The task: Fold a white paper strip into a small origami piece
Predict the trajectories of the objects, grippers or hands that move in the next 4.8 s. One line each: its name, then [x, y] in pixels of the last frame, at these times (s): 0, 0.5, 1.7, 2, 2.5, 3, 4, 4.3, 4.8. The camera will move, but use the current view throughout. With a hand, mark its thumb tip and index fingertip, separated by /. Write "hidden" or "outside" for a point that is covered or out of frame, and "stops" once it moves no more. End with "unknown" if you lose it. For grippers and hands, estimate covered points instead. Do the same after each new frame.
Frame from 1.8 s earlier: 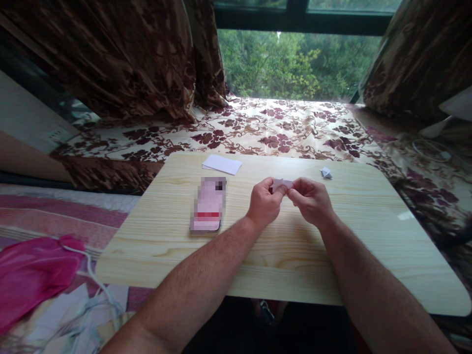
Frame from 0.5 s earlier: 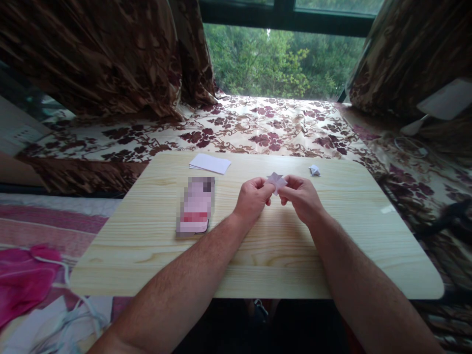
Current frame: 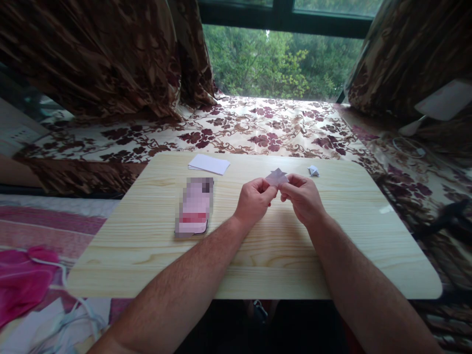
left hand: [277, 188]/[273, 196] [277, 193]/[275, 198] [276, 185]/[273, 185] [274, 187]/[269, 194] [271, 182]/[264, 188] [274, 185]/[264, 191] [276, 186]/[273, 188] stops

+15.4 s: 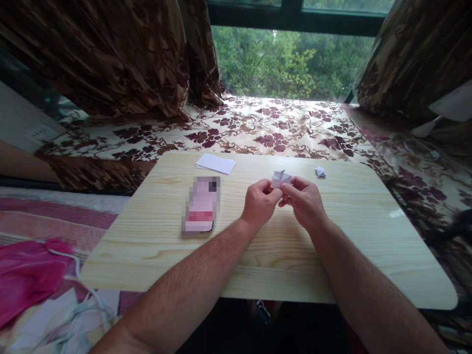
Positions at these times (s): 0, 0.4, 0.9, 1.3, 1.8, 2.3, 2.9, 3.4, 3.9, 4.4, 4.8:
left hand: [281, 191]/[281, 197] [280, 184]/[278, 187] [280, 180]/[276, 186] [281, 180]/[277, 185] [278, 183]/[277, 182] [279, 182]/[276, 181] [267, 173]/[272, 176] [278, 181]/[271, 174] [278, 181]/[270, 175] stops
right hand: [281, 187]/[285, 192] [277, 189]/[278, 193] [276, 194]/[278, 194] [276, 189]/[279, 194] [287, 183]/[288, 174] [289, 181]/[287, 177] [291, 178]/[287, 179] [288, 183]/[286, 177] [282, 183]/[285, 187] stops

